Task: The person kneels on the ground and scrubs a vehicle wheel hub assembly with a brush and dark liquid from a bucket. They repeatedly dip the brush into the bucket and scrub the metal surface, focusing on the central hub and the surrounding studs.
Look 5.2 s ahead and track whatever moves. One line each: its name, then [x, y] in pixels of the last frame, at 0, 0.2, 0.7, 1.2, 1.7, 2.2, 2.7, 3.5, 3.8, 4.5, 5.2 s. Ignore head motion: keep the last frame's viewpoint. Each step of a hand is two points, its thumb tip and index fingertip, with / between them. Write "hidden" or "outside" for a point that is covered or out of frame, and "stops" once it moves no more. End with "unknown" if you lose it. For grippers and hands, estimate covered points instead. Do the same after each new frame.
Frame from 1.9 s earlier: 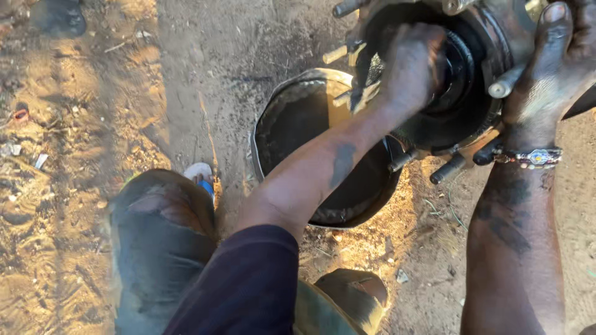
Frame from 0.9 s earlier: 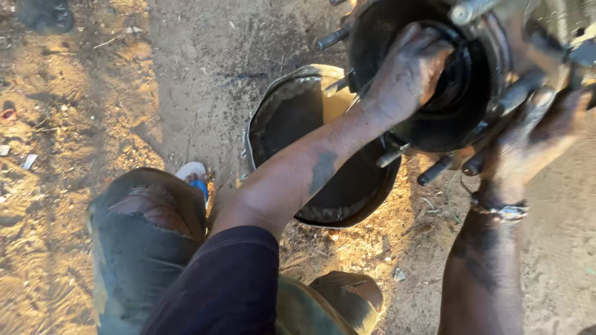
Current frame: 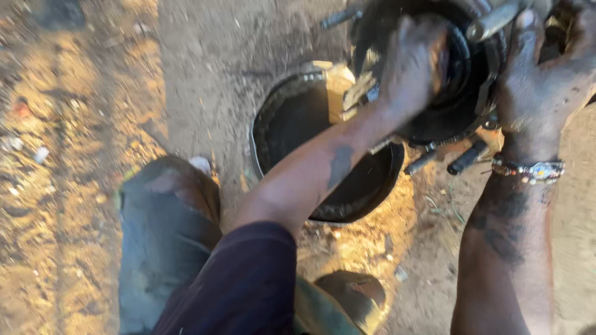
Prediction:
metal wheel hub with studs: [440, 61] [436, 72] [429, 67] [436, 58] [431, 81] [436, 80] [432, 75] [446, 84] [445, 84] [451, 87] [451, 59]
dark oily scrubbing brush: [363, 88] [368, 86] [370, 80] [389, 67] [366, 118] [364, 111] [380, 92] [381, 90] [407, 126] [439, 68] [377, 174]
left hand: [432, 60]/[443, 42] [443, 80]/[453, 58] [435, 70]/[440, 50] [435, 98]/[446, 82] [431, 90]/[439, 72] [435, 89]/[449, 73] [440, 110]/[452, 96] [385, 121]/[394, 93] [420, 145]/[424, 131] [452, 61]/[456, 49] [390, 129]/[394, 134]
right hand: [525, 45]/[544, 20] [524, 51]/[546, 23] [512, 33]/[527, 14] [527, 6]/outside [528, 83]/[547, 52] [530, 79]/[541, 56] [538, 90]/[544, 60] [554, 127]/[566, 100] [509, 142]/[526, 127] [470, 164]/[496, 150] [392, 171]/[377, 155]

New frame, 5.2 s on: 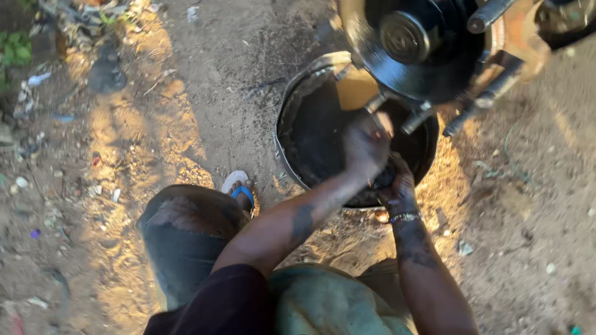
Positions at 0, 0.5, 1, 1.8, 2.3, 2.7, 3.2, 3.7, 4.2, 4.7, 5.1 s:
metal wheel hub with studs: [428, 37] [421, 39] [413, 41] [421, 38] [406, 37] [415, 41] [413, 42] [408, 46] [409, 48] [416, 47] [421, 39]
dark oily scrubbing brush: [384, 172] [361, 173] [391, 147] [537, 19] [508, 5] outside outside [532, 5] [500, 1] [521, 67] [518, 90]
right hand: [404, 164]/[387, 150] [361, 185]/[362, 169] [336, 167]/[339, 154] [529, 48]/[528, 18] [511, 14]/[513, 5] [557, 1]/outside [546, 34]/[557, 12] [523, 15]/outside outside [528, 66]/[540, 60] [508, 113]/[516, 97]

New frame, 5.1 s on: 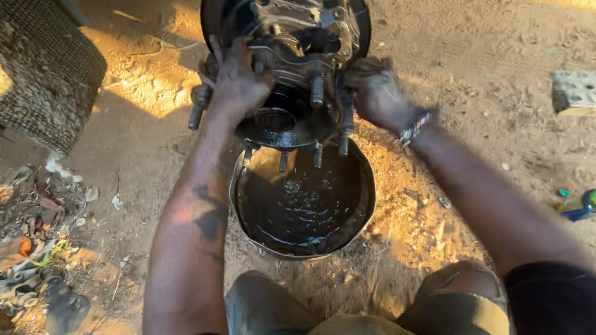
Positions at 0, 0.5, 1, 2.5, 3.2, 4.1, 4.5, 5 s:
metal wheel hub with studs: [279, 95] [272, 96] [276, 102] [275, 88] [262, 98] [279, 96] [277, 89] [277, 94]
dark oily scrubbing brush: [346, 79] [352, 75] [340, 90] [359, 128] [333, 89] [347, 101] [349, 109] [341, 108]
left hand: [273, 84]/[248, 48] [295, 62]/[246, 19] [288, 60]/[247, 14] [270, 56]/[249, 33] [276, 64]/[253, 42] [265, 59]/[245, 15] [247, 45]/[224, 31] [229, 41]/[210, 17]
right hand: [355, 92]/[349, 83] [344, 91]/[339, 82] [346, 90]/[343, 80] [370, 136]/[368, 118] [338, 92]/[332, 86] [354, 105]/[359, 100] [353, 109]/[352, 103] [353, 101]/[349, 88]

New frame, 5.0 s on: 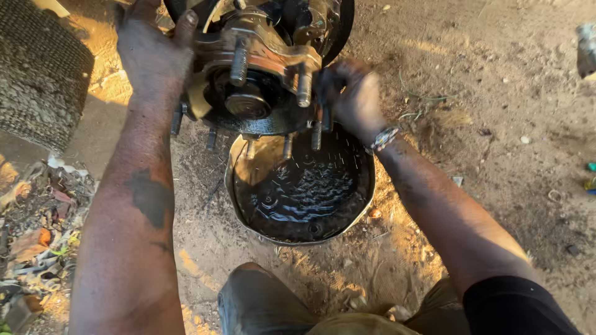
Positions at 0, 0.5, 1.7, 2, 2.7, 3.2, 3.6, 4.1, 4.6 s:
dark oily scrubbing brush: [328, 86] [318, 79] [344, 51] [329, 71] [308, 69] [366, 79] [339, 82] [341, 92] [346, 99]
left hand: [187, 17]/outside [254, 39]/outside [250, 45]/[213, 4] [246, 50]/[216, 10] [245, 43]/[211, 9] [242, 49]/[211, 14] [242, 46]/[211, 13] [240, 49]/[211, 15] [231, 47]/[203, 13]
right hand: [341, 76]/[335, 61] [317, 87]/[313, 72] [335, 57]/[332, 50] [325, 66]/[329, 57] [313, 72]/[309, 54] [364, 83]/[355, 71] [341, 87]/[344, 80] [344, 97]/[347, 91] [348, 104]/[342, 92]

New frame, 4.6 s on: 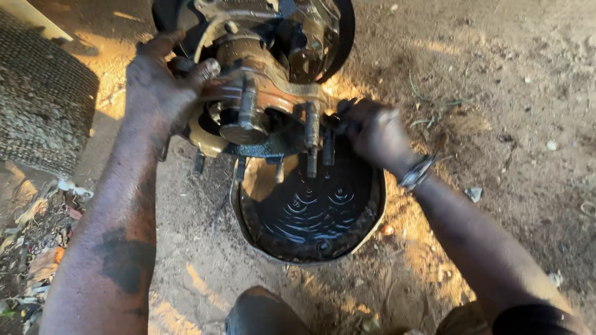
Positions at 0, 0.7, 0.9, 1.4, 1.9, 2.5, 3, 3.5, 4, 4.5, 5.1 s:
metal wheel hub with studs: [249, 100] [242, 95] [237, 93] [239, 98] [246, 100] [241, 100] [254, 90] [253, 86] [256, 89] [250, 92] [247, 93]
dark oily scrubbing brush: [343, 116] [330, 113] [371, 123] [327, 89] [344, 123] [349, 140] [335, 189] [331, 207] [368, 110] [346, 113] [342, 119]
left hand: [211, 70]/[179, 35] [195, 56]/[165, 11] [198, 38]/[181, 21] [260, 71]/[224, 27] [251, 74]/[224, 22] [227, 49]/[201, 30] [218, 49]/[198, 14] [208, 37]/[194, 13] [209, 38]/[197, 11] stops
right hand: [345, 121]/[337, 109] [334, 122]/[328, 115] [374, 123]/[371, 119] [326, 108]/[325, 91] [349, 129]/[350, 110] [364, 147]/[356, 136] [336, 205]/[329, 198] [346, 202]/[337, 194] [362, 123]/[358, 109] [339, 120]/[337, 111] [335, 120]/[331, 113]

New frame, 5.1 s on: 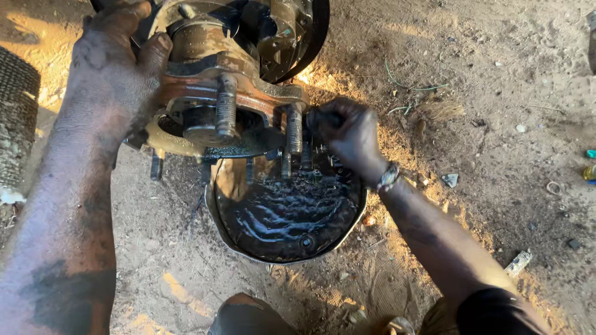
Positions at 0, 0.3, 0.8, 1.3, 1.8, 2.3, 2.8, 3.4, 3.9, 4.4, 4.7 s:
metal wheel hub with studs: [212, 100] [218, 101] [217, 96] [219, 102] [216, 102] [214, 98] [208, 94] [204, 81] [213, 91] [221, 102] [216, 98]
dark oily scrubbing brush: [321, 121] [321, 126] [322, 101] [339, 101] [321, 99] [313, 117] [302, 100] [292, 65] [313, 99] [283, 84] [313, 105]
left hand: [162, 43]/[145, 11] [162, 40]/[144, 5] [155, 40]/[142, 19] [158, 43]/[141, 15] [157, 45]/[142, 18] [146, 42]/[135, 15] [119, 44]/[95, 21] [119, 48]/[95, 33] [197, 65]/[163, 41] [191, 73]/[147, 27] [181, 67]/[139, 27]
right hand: [315, 122]/[309, 116] [315, 124]/[312, 116] [321, 100]/[322, 92] [325, 113]/[327, 96] [319, 110]/[322, 109] [320, 119]/[315, 118] [308, 107]/[304, 100] [316, 69]/[302, 62] [322, 111]/[319, 101] [309, 97]/[310, 83] [310, 108]/[309, 95]

